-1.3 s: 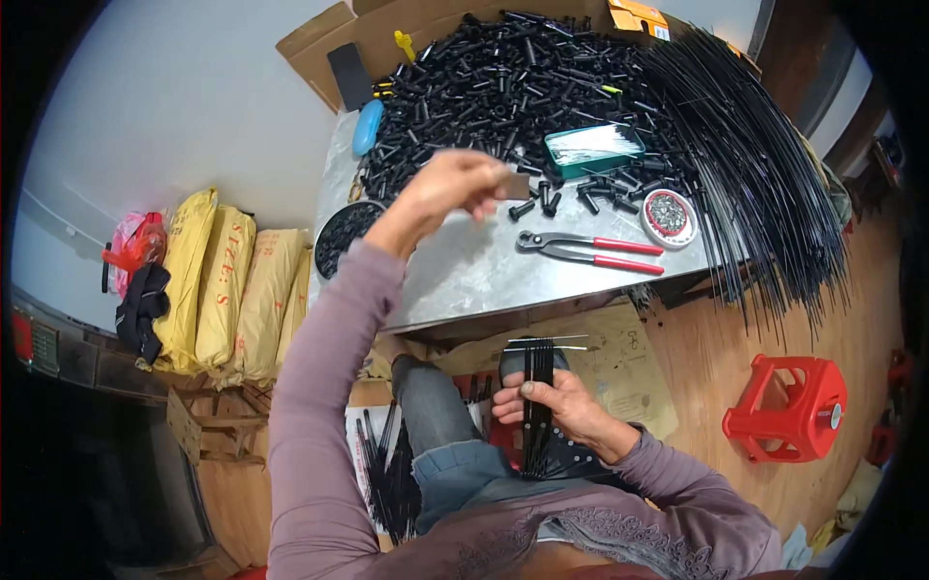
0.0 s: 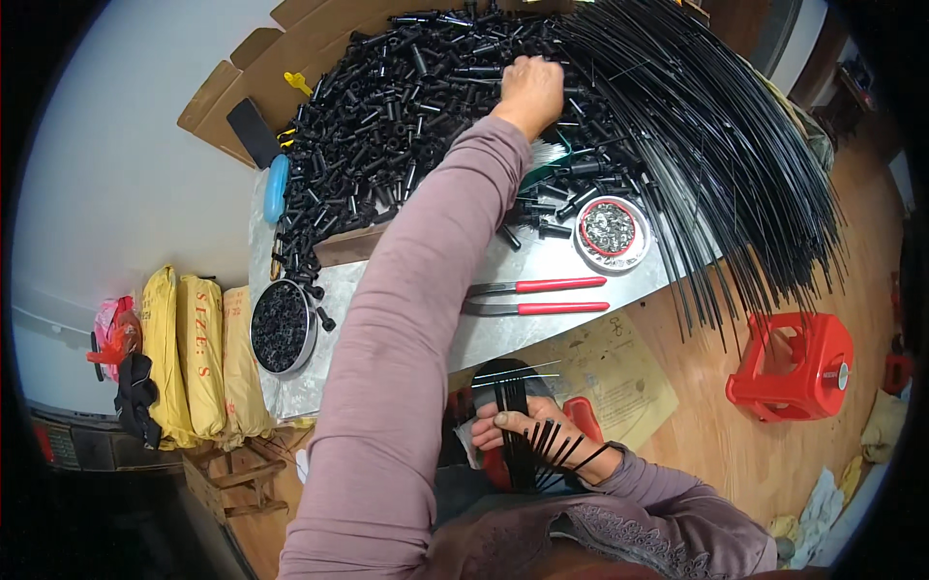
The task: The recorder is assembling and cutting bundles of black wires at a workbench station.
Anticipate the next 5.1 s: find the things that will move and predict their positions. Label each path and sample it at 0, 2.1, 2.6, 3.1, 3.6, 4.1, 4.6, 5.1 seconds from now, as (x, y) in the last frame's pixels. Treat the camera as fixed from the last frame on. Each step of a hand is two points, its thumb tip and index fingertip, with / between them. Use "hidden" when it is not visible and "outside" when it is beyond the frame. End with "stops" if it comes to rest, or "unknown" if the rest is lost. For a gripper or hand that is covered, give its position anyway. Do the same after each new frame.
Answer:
bundle of black wire ribs: (520, 439) (471, 550) (482, 544) stops
black plastic runner sleeve: hidden (358, 470) (365, 458) stops
slim black plastic tube: hidden (400, 476) (414, 468) (418, 462) (415, 463) stops
left hand: (551, 88)/(549, 78) (380, 471)/(387, 448) (396, 459)/(400, 441) (400, 453)/(401, 436) (400, 454)/(399, 435) (399, 452)/(396, 433) (396, 454)/(396, 436) (395, 456)/(391, 440)
right hand: (498, 415)/(480, 412) (432, 499)/(425, 490) (443, 490)/(444, 492) stops

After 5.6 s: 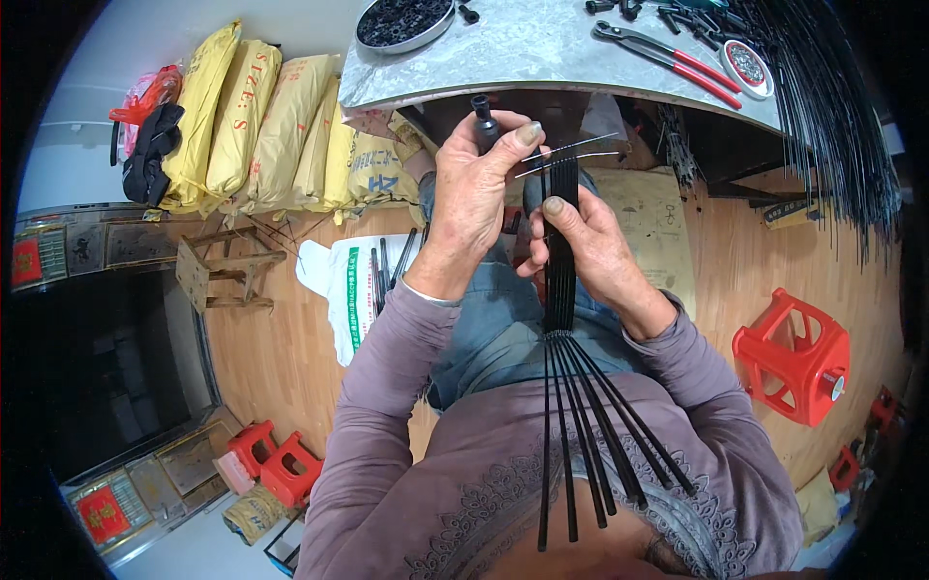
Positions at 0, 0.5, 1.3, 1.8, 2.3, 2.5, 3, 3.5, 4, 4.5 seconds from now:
bundle of black wire ribs: (560, 299) (558, 298) (554, 300) (551, 306) (548, 305) (545, 304) stops
black plastic runner sleeve: (485, 123) (462, 138) (467, 167) (460, 176) (452, 171) (436, 137) (503, 125) stops
slim black plastic tube: (531, 154) (525, 145) (509, 145) (498, 153) (494, 152) (496, 147) hidden hidden hidden hidden
left hand: (529, 132)/(521, 123) (503, 132)/(511, 125) (511, 178)/(513, 159) (499, 183)/(499, 171) (475, 161)/(490, 162) (408, 102)/(475, 117) (500, 104)/(519, 107) (505, 111)/(520, 99) (500, 111)/(515, 95) (495, 117)/(517, 103)
right hand: (550, 197)/(537, 206) (538, 202)/(534, 191) (525, 205)/(516, 220) (525, 210)/(509, 227) (504, 198)/(503, 176) (503, 194)/(503, 169) (518, 192)/(515, 187) stops

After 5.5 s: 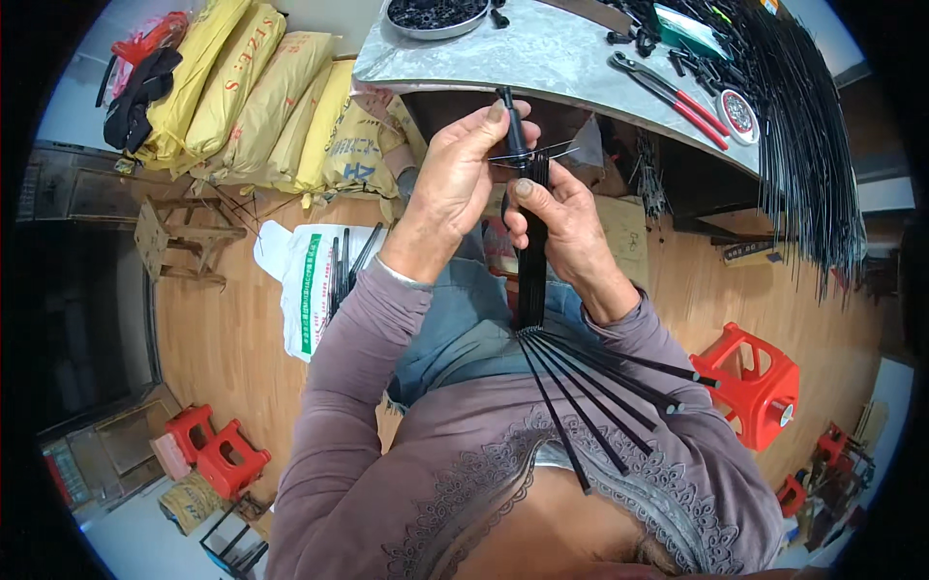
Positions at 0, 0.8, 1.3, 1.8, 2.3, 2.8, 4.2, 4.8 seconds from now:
bundle of black wire ribs: (531, 297) (540, 294) (539, 302) (542, 291) (530, 222) (499, 215) stops
black plastic runner sleeve: (514, 130) (514, 126) (512, 135) (538, 126) (552, 100) (508, 98) (503, 109) (508, 114)
left hand: (499, 108)/(522, 106) (524, 170)/(522, 142) (521, 185)/(527, 154) (503, 153)/(500, 112) (543, 150)/(524, 122) (511, 140)/(498, 119) (527, 146)/(511, 121) (522, 159)/(515, 134)
right hand: (519, 183)/(514, 181) (519, 199)/(513, 199) (527, 200)/(505, 198) (538, 179)/(525, 170) (542, 152)/(537, 124) (517, 162)/(528, 143) (501, 175)/(533, 194) (513, 174)/(522, 181)

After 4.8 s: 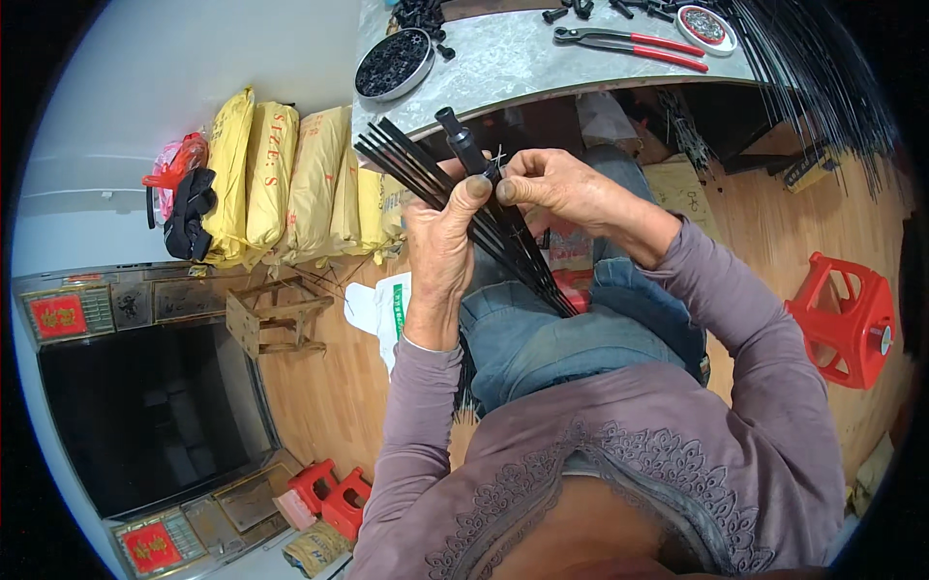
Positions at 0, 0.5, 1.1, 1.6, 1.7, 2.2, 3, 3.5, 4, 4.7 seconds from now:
black plastic runner sleeve: (463, 144) (465, 144) (458, 134) (467, 141) (457, 136) (445, 140) (438, 156) (422, 149) (433, 147) (444, 147)
red-handled pincers: (631, 43) (631, 43) (631, 43) (631, 43) (631, 43) (631, 43) (628, 44) (634, 35) (578, 165) (588, 209)
left hand: (480, 179)/(476, 158) (463, 168)/(500, 158) (457, 160)/(489, 150) (464, 167)/(502, 156) (462, 165)/(496, 155) (446, 163)/(486, 158) (456, 180)/(480, 158) (440, 176)/(477, 179) (445, 174)/(482, 172) (452, 181)/(497, 182)
right hand: (491, 192)/(511, 192) (490, 203)/(508, 191) (480, 184)/(478, 153) (493, 184)/(472, 162) (485, 183)/(472, 162) (501, 169)/(495, 171) (614, 52)/(620, 44) (624, 49)/(629, 53) (616, 186)/(592, 155) (622, 245)/(603, 218)

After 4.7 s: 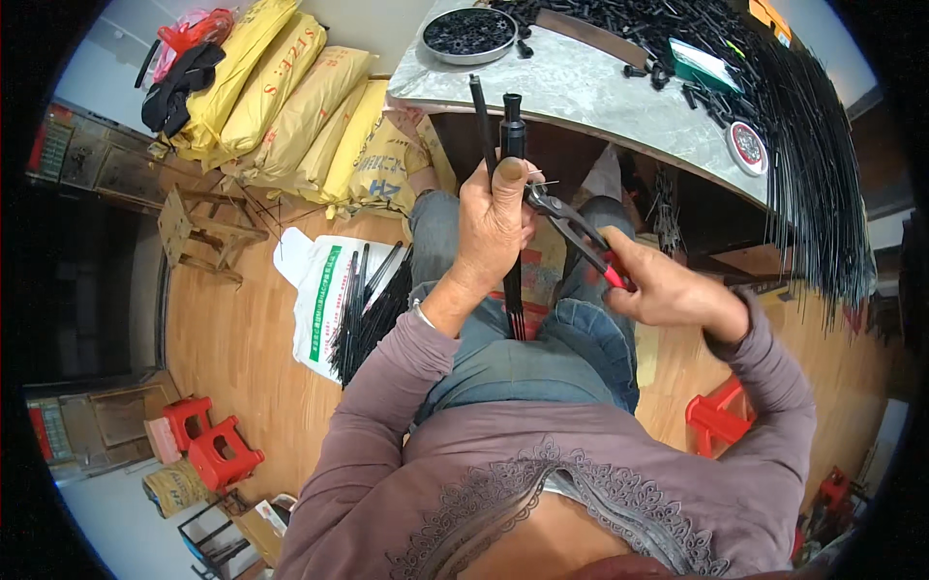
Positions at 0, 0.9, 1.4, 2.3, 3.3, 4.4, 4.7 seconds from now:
red-handled pincers: (592, 246) (589, 248) (593, 250) (584, 261) (591, 222) (607, 251) (625, 217)
left hand: (512, 163)/(535, 185) (514, 169)/(537, 191) (495, 167)/(527, 191) (493, 160)/(533, 191) (488, 147)/(523, 180) (531, 151)/(531, 179) (514, 146)/(535, 175)
right hand: (613, 289)/(606, 259) (608, 299)/(598, 263) (615, 280)/(609, 267) (594, 290)/(591, 307) (623, 256)/(628, 228) (611, 302)/(607, 285) (631, 251)/(625, 231)

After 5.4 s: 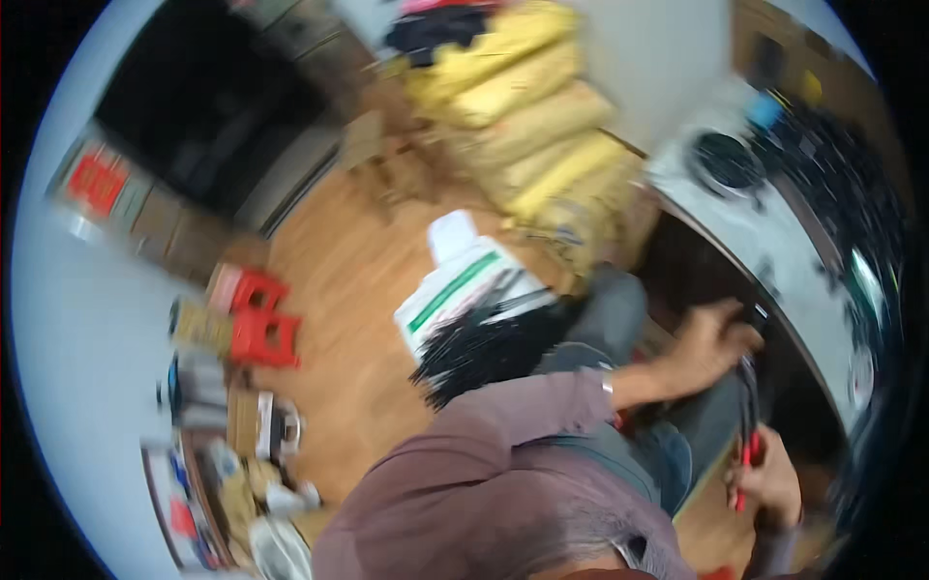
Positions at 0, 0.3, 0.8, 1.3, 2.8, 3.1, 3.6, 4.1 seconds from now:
bundle of black wire ribs: (697, 370) (672, 334) (671, 348) (685, 353) (706, 343) (715, 340) (717, 345) (688, 341)
black plastic runner sleeve: (755, 318) (731, 274) (714, 293) (726, 291) (732, 275) (738, 273) (744, 278) (715, 265)
red-handled pincers: (749, 428) (745, 398) (722, 414) (715, 413) (865, 342) (857, 326) (832, 318) (781, 303)
left hand: (745, 339)/(739, 332) (733, 317)/(721, 322) (704, 315)/(707, 315) (715, 305)/(715, 334) (730, 276)/(726, 314) (736, 277)/(729, 314) (741, 287)/(736, 319) (708, 279)/(720, 294)
right hand: (731, 470)/(737, 444) (760, 413)/(750, 416) (735, 433)/(726, 445) (713, 442)/(699, 445) (860, 362)/(865, 355) (858, 342)/(863, 338) (869, 339)/(872, 341) (759, 301)/(747, 313)

